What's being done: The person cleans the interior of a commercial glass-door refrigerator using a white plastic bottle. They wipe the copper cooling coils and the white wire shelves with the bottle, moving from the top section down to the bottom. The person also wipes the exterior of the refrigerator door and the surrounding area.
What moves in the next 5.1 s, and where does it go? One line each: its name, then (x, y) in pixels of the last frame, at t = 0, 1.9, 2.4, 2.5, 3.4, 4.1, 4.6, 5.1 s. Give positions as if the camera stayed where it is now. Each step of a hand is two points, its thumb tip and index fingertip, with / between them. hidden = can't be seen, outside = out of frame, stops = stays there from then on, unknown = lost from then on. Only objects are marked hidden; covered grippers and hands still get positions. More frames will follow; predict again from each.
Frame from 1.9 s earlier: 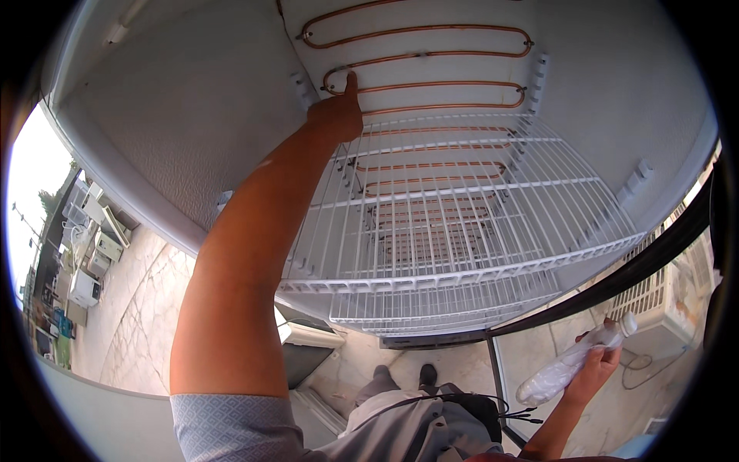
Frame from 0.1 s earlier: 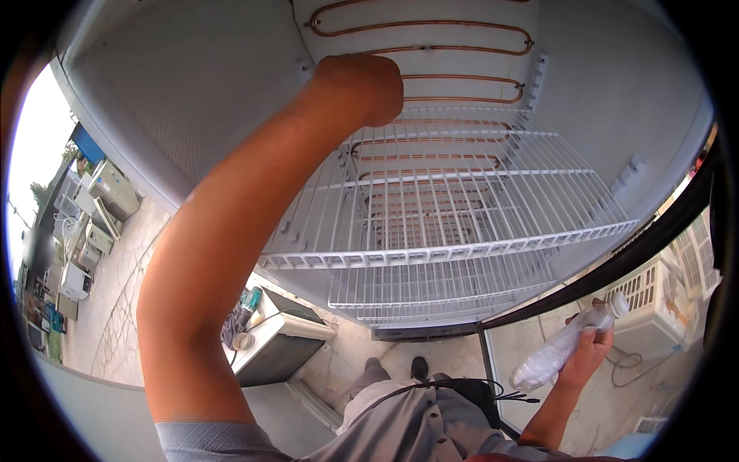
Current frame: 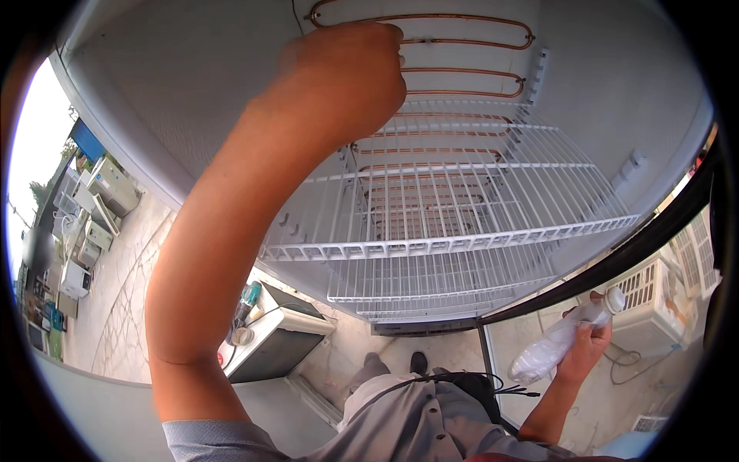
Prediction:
white plastic bottle: (560, 341) hidden (401, 53) (377, 41) (338, 22) (345, 42) (457, 234) (445, 386)
left hand: (381, 62)/(380, 47) (182, 127)/(144, 104) (185, 133)/(119, 115) (185, 134)/(116, 116) (190, 132)/(118, 127) (188, 132)/(118, 125) (209, 279)/(102, 246) (416, 410)/(434, 376)

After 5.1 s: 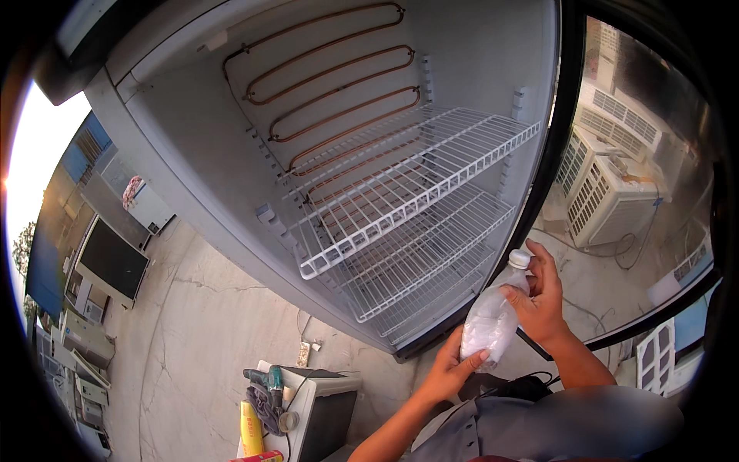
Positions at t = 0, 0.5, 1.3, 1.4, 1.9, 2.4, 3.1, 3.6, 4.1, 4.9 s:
white plastic bottle: (494, 314) (547, 304) (516, 349) (517, 351) (528, 349) (498, 333) (506, 382) (489, 376) (469, 224) (280, 90)
left hand: (487, 352)/(481, 322) (463, 371)/(466, 356) (505, 391)/(486, 375) (509, 387)/(492, 372) (517, 383)/(511, 369) (502, 372)/(478, 355) (493, 379)/(494, 358) (479, 378)/(474, 345) (445, 179)/(435, 164) (253, 61)/(252, 85)
right hand: (503, 287)/(523, 249) (551, 285)/(566, 258) (524, 327)/(529, 295) (526, 329)/(530, 297) (543, 329)/(540, 294) (511, 361)/(504, 341) (518, 391)/(512, 385) (503, 382)/(498, 379) (496, 230)/(479, 237) (273, 75)/(282, 91)

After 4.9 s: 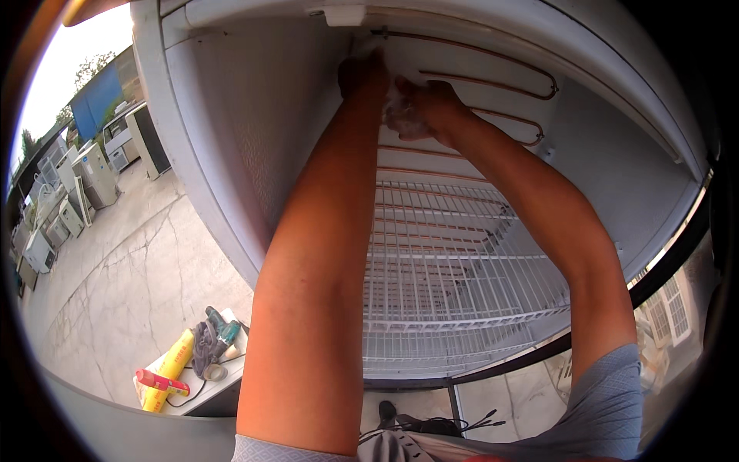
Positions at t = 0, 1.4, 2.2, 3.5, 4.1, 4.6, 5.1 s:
white plastic bottle: (394, 95) (384, 97) (447, 198) (259, 425) (256, 430) (230, 388) (245, 381)
left hand: (382, 49)/(369, 71) (370, 69)/(358, 69) (416, 122)/(388, 132) (235, 413)/(238, 404) (229, 416)/(228, 405) (207, 371)/(208, 359) (231, 366)/(233, 357)
right hand: (395, 78)/(395, 98) (404, 67)/(396, 46) (384, 58)/(364, 35) (377, 73)/(356, 42) (381, 90)/(364, 69) unknown

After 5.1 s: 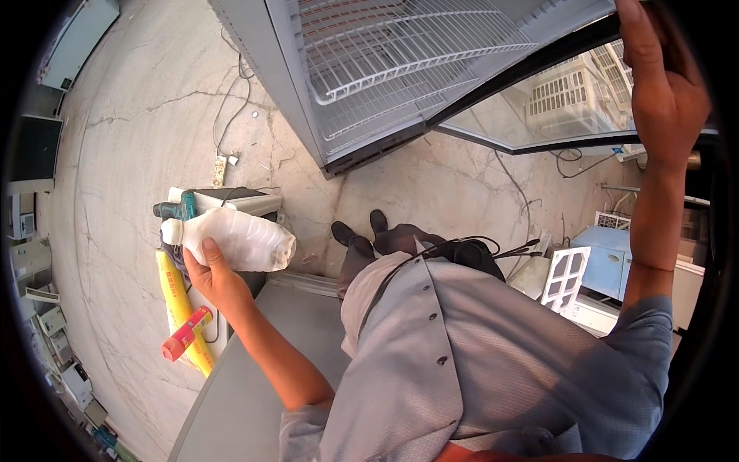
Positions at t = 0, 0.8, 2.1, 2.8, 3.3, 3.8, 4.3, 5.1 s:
white plastic bottle: (233, 239) (160, 238) (162, 32) (171, 3) outside outside outside (276, 29)
left hand: (204, 236)/(199, 223) (135, 240)/(134, 231) (148, 29)/(151, 26) outside outside outside outside (280, 26)/(278, 34)

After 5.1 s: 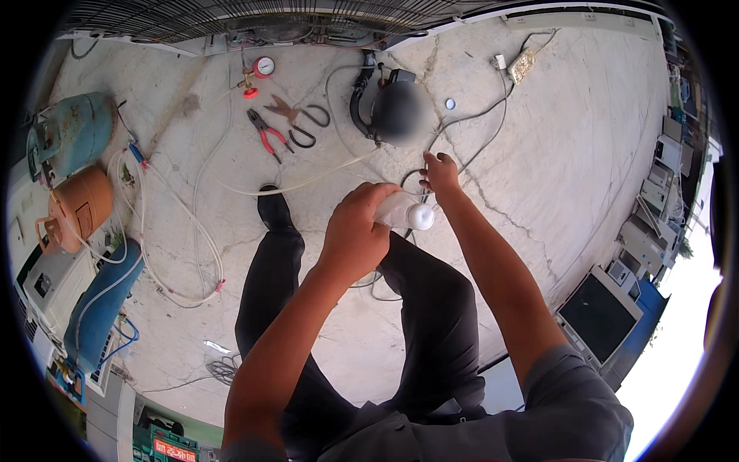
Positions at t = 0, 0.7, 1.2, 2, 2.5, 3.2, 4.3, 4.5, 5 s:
white plastic bottle: (400, 211) (364, 205) (327, 179) (136, 267) (122, 271) (254, 138) (368, 97) (382, 108) (384, 101)
small black compressor: (397, 110) (400, 111) (396, 110) (176, 181) (150, 167) (169, 151) stops
left hand: (383, 221)/(399, 192) (347, 219)/(360, 191) (320, 189)/(328, 160) (121, 262)/(131, 213) (105, 273)/(103, 239) (244, 132)/(246, 109) (376, 75)/(376, 69) (392, 79)/(392, 77) (397, 78)/(397, 75)
right hand: (429, 155)/(441, 152) (429, 136)/(432, 106) (427, 142)/(432, 141) (218, 186)/(228, 198) (161, 171)/(167, 174) (278, 127)/(288, 126) (363, 128)/(369, 125) (375, 133)/(378, 133) (376, 131)/(380, 126)

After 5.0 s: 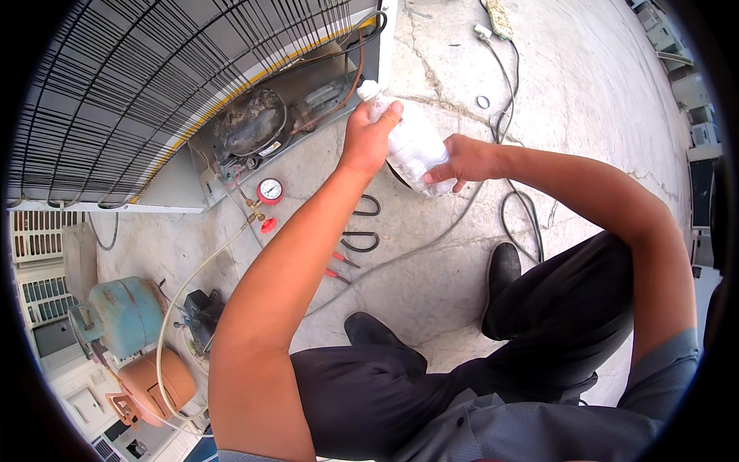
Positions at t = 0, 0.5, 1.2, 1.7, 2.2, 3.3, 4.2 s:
white plastic bottle: (410, 141) (413, 143) (417, 140) (410, 145) (424, 160) (461, 123) (447, 154)
left hand: (400, 101)/(399, 102) (390, 93)/(395, 100) (393, 111)/(393, 113) (401, 121)/(388, 114) (425, 131)/(419, 123) (447, 137)/(436, 130) (379, 91)/(384, 105)
right hand: (427, 180)/(429, 175) (421, 173)/(421, 176) (438, 167)/(450, 169) (426, 167)/(438, 172) (433, 139)/(417, 96) (452, 79)/(462, 45) (429, 128)/(427, 83)

